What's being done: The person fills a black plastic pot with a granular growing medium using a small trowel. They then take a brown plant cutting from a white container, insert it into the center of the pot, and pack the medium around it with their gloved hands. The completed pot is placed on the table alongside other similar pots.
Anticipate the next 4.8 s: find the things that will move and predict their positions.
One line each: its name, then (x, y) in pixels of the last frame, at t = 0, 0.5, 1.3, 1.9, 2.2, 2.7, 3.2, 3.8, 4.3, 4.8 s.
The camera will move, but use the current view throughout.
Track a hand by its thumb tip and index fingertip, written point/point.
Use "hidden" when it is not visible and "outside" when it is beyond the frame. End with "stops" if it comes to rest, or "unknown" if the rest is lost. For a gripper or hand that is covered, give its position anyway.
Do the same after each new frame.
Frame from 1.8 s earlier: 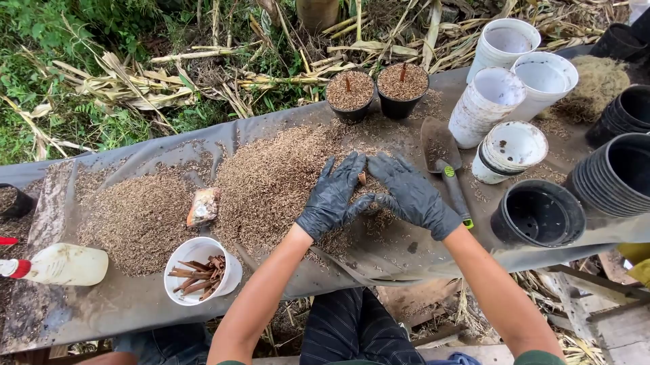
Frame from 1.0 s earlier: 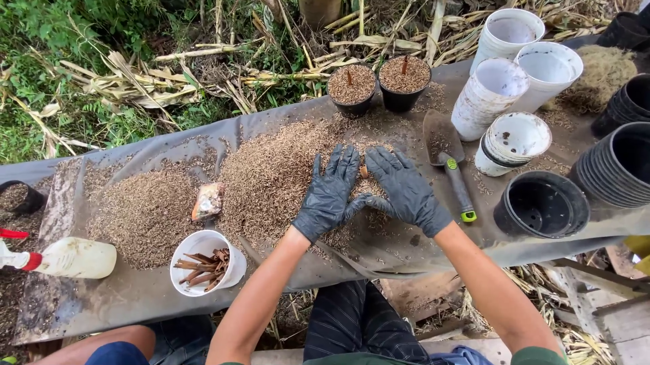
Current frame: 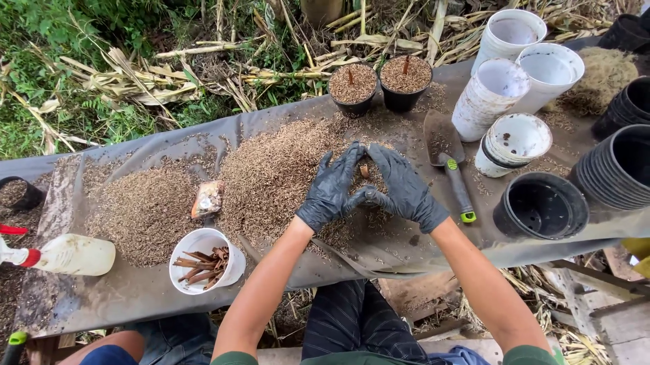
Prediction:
left hand: (370, 191)/(361, 147) (370, 197)/(364, 159) (366, 206)/(363, 174) (362, 202)/(366, 181) (358, 206)/(367, 188) (348, 210)/(352, 189) (319, 221)/(309, 202) (364, 202)/(337, 173) (374, 192)/(352, 151) (385, 208)/(340, 162)
right hand: (363, 192)/(367, 148) (369, 197)/(368, 154) (366, 214)/(362, 177) (371, 205)/(366, 183) (369, 206)/(363, 190) (390, 207)/(388, 191) (432, 208)/(433, 214) (382, 202)/(390, 170) (372, 195)/(380, 155) (381, 202)/(395, 169)

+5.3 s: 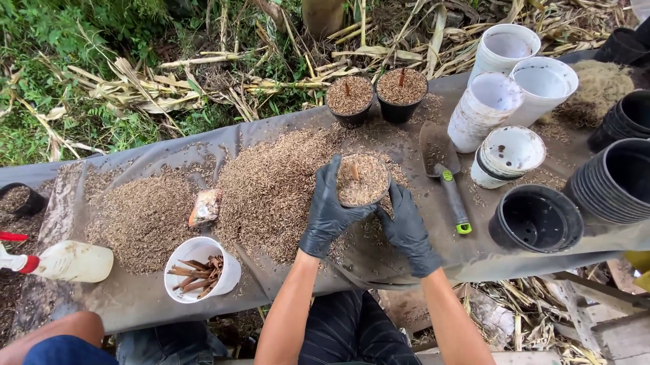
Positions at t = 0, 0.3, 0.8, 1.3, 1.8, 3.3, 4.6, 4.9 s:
black pot with medium and cutting: (362, 182) (349, 163) (334, 146) (324, 155) (353, 170) (296, 99) (305, 100) (309, 102)
left hand: (375, 211)/(335, 152) (367, 184)/(323, 144) (355, 160)/(305, 127) (343, 169)/(302, 137) (363, 196)/(326, 147) (305, 108)/(265, 74) (324, 113)/(283, 77) (330, 116)/(287, 78)
right hand: (374, 208)/(390, 176) (342, 217)/(368, 176) (322, 233)/(325, 200) (347, 200)/(345, 192) (387, 165)/(361, 160) (385, 174)/(387, 157) (380, 178)/(387, 159) (380, 176)/(386, 160)

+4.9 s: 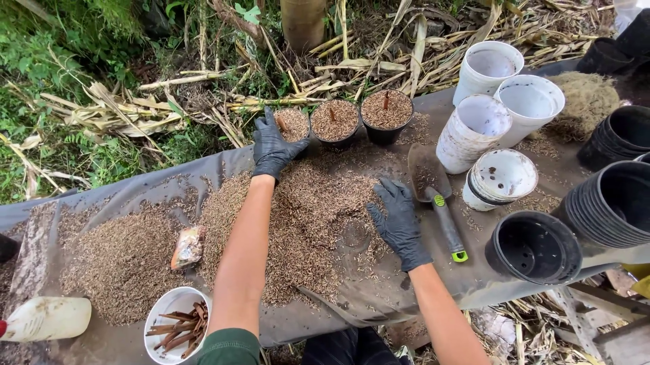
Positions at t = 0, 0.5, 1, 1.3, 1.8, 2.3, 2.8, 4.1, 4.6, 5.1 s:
left hand: (314, 143)/(266, 106) (317, 137)/(266, 110) (317, 141)/(265, 114) (311, 139)/(256, 118) (363, 270)/(341, 242) (370, 280)/(344, 251) (366, 278)/(340, 248) (370, 281)/(339, 249) (366, 283)/(338, 249) (360, 281)/(339, 252)
right hand: (369, 204)/(374, 188) (367, 204)/(374, 186) (367, 208)/(375, 189) (372, 206)/(381, 187) (379, 178)/(407, 150) (362, 128)/(415, 84) (360, 124)/(421, 84) (312, 138)/(342, 85) (315, 141)/(350, 89) (287, 157)/(305, 118)

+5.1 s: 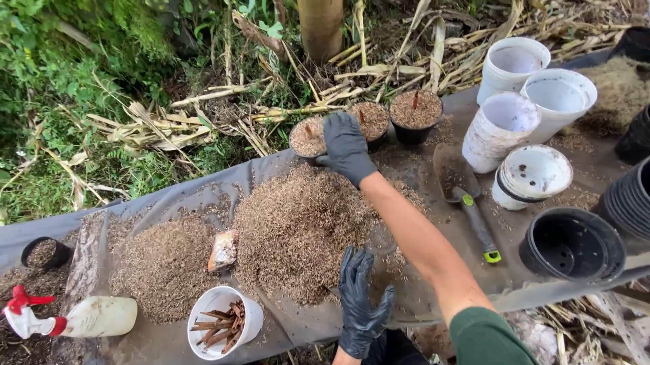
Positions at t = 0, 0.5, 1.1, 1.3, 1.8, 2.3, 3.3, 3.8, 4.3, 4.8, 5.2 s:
left hand: (391, 281)/(368, 252) (335, 159)/(293, 125) (339, 148)/(300, 132) (341, 150)/(298, 135) (338, 147)/(293, 133) (339, 147)/(291, 135) (341, 148)/(295, 133) (341, 148)/(297, 131) (339, 148)/(295, 134) (333, 170)/(296, 158) (298, 274)/(304, 281)
right hand: (313, 162)/(329, 124) (379, 188)/(381, 173) (372, 148)/(383, 130) (365, 144)/(380, 131) (369, 142)/(376, 131) (366, 142)/(373, 134) (365, 141)/(375, 133) (368, 142)/(375, 132) (368, 143)/(375, 138) (391, 156)/(395, 151) (482, 250)/(483, 243)

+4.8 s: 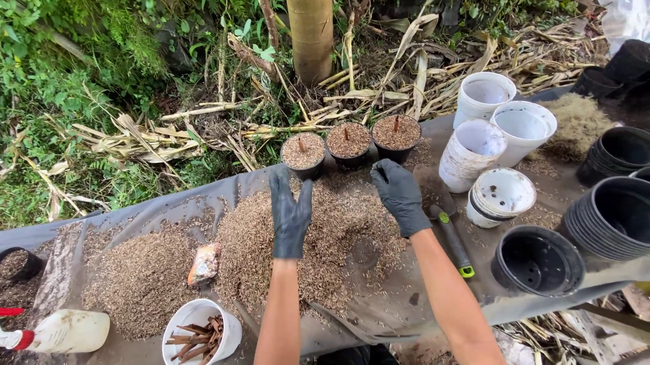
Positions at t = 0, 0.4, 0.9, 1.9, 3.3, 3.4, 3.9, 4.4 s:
black plastic pot: (540, 261) (540, 261) (539, 256) (455, 253) (349, 268) stops
trowel with gray and green handle: (442, 216) (442, 216) (442, 216) (442, 216) (367, 200) (367, 193) (360, 191) (354, 205)
left hand: (316, 183)/(282, 171) (279, 285)/(285, 293) (279, 320)/(286, 323) (279, 315)/(287, 314) (269, 321)/(278, 314) (271, 321)/(281, 310) (272, 318)/(282, 308) (275, 283)/(272, 264)
right hand: (372, 172)/(375, 168) (454, 262)/(455, 256) (536, 296)/(542, 290) (457, 294)/(468, 286) (397, 211)/(385, 202) (392, 203)/(380, 193) (394, 206)/(364, 187) (378, 226)/(368, 203)

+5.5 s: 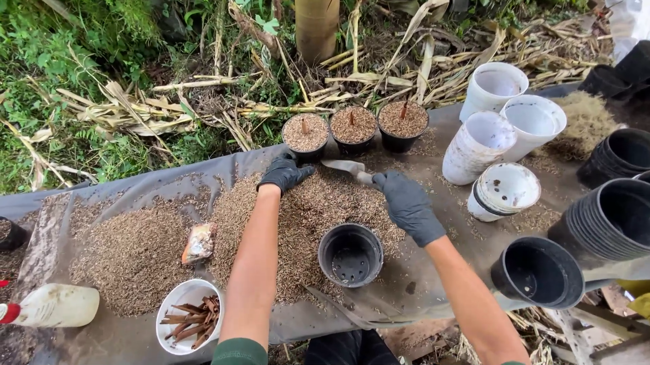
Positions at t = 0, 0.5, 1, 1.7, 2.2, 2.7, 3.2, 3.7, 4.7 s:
black plastic pot: (350, 254) (350, 254) (350, 254) (350, 254) (350, 254) (356, 255) (360, 244) (356, 248) (355, 262)
trowel with gray and green handle: (363, 175) (353, 186) (397, 207) (368, 220) (382, 225) (391, 212) (422, 219) (377, 248) (435, 235)
left hand: (320, 171)/(298, 169) (317, 156)/(310, 166) (335, 168)/(328, 181) (343, 182)/(338, 182) (368, 308)/(320, 239) (372, 291)/(321, 242) (378, 275)/(313, 231) (383, 274)/(319, 234) (370, 296)/(335, 265)
right hand: (383, 198)/(376, 175) (380, 207)/(369, 187) (424, 248)/(417, 223) (384, 239)/(389, 230) (401, 240)/(407, 242) (415, 228)/(419, 214) (456, 233)/(464, 219) (380, 224)/(393, 225) (448, 267)/(459, 262)

